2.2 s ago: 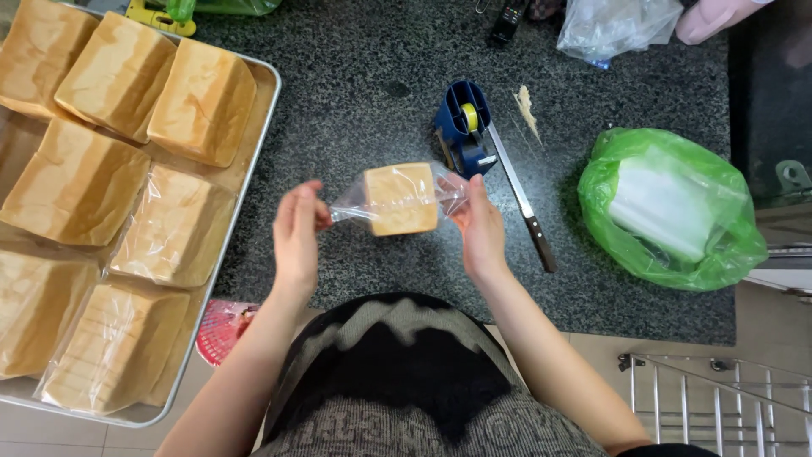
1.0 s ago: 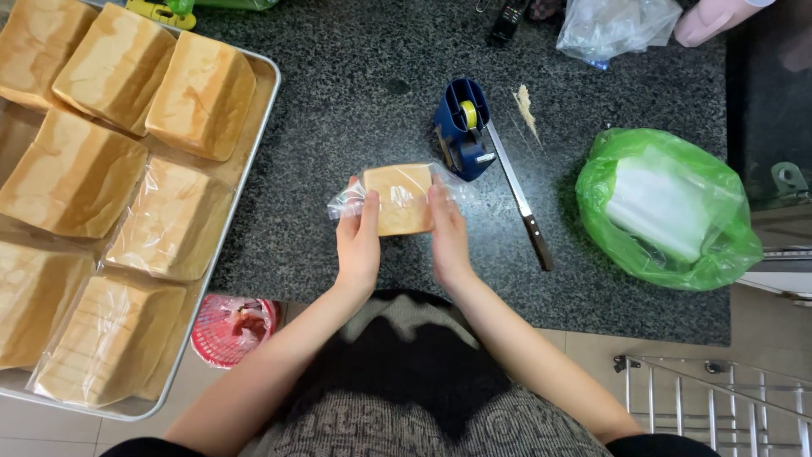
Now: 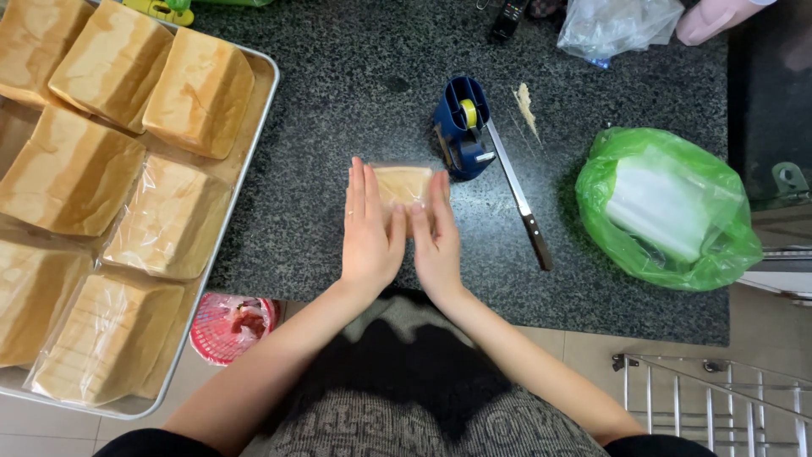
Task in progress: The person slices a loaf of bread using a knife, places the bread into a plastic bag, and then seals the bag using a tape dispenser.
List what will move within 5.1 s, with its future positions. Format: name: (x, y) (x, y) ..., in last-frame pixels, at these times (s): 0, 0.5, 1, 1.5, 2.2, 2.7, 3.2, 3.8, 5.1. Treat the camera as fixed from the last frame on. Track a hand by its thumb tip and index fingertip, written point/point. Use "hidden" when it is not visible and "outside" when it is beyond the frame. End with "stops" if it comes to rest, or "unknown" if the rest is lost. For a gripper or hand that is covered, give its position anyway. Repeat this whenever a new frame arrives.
left hand: (401, 211)/(367, 167) (412, 243)/(387, 189) (390, 229)/(398, 196) (370, 222)/(397, 204) (381, 229)/(402, 206) (383, 235)/(400, 205) (391, 225)/(401, 201) (398, 226)/(402, 198) (403, 236)/(399, 202)
right hand: (414, 207)/(435, 172) (410, 221)/(399, 191) (404, 194)/(406, 177) (391, 192)/(402, 190) (389, 185)/(410, 185) (400, 175)/(420, 169) (491, 141)/(499, 150) (492, 138)/(495, 145) (487, 169)/(480, 170)

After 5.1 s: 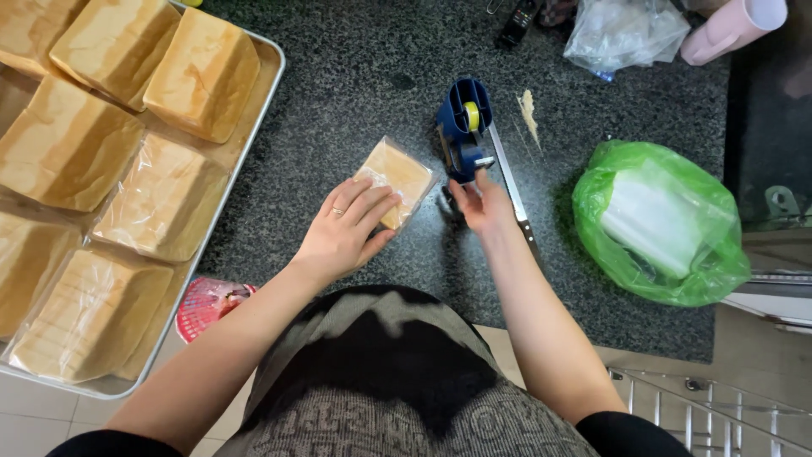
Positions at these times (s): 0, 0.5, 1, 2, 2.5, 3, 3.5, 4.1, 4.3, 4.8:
right hand: (485, 170)/(477, 171) (461, 191)/(453, 197) (460, 180)/(496, 140) (413, 189)/(441, 170) (410, 185)/(440, 171) (408, 182)/(439, 169) (409, 188)/(431, 174) (412, 189)/(428, 173) (422, 183)/(436, 169) (433, 174)/(434, 176)

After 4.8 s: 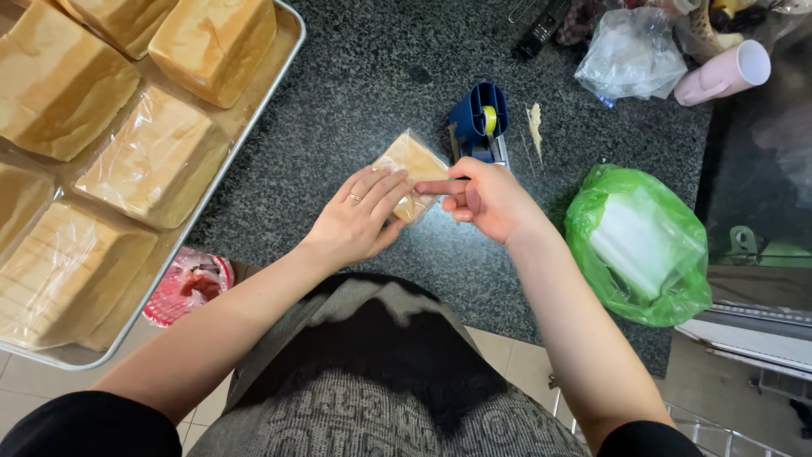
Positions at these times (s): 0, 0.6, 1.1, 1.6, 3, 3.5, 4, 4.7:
sliced bread loaf in clear plastic bag: (410, 174) (409, 174) (410, 175) (409, 177) (394, 167) (400, 179) (396, 173) (398, 166)
left hand: (410, 217)/(412, 180) (410, 217)/(411, 180) (410, 218)/(411, 182) (410, 230)/(429, 187) (343, 138)/(349, 125) (369, 154)/(375, 135) (348, 142)/(357, 133) (374, 214)/(363, 166)
right hand: (452, 173)/(452, 175) (482, 145)/(466, 165) (494, 139)/(446, 186) (523, 175)/(469, 199) (458, 170)/(461, 151) (440, 164)/(440, 143) (454, 169)/(449, 158) (426, 215)/(416, 202)

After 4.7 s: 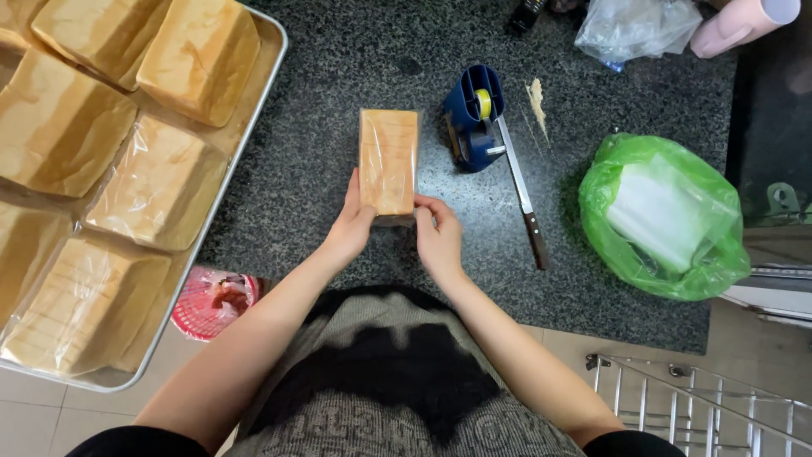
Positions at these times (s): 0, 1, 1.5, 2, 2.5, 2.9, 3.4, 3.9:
sliced bread loaf in clear plastic bag: (388, 165) (390, 166) (388, 187) (363, 191) (108, 172) outside outside outside
left hand: (370, 216)/(355, 170) (382, 201)/(367, 167) (352, 188)/(346, 185) (339, 192)/(333, 185) (35, 160)/(84, 147) outside outside outside
right hand: (422, 212)/(411, 200) (404, 201)/(418, 177) (427, 180)/(429, 169) (375, 194)/(388, 163) (141, 181)/(156, 136) (8, 131)/(17, 115) (59, 136)/(76, 125) (65, 134)/(84, 127)

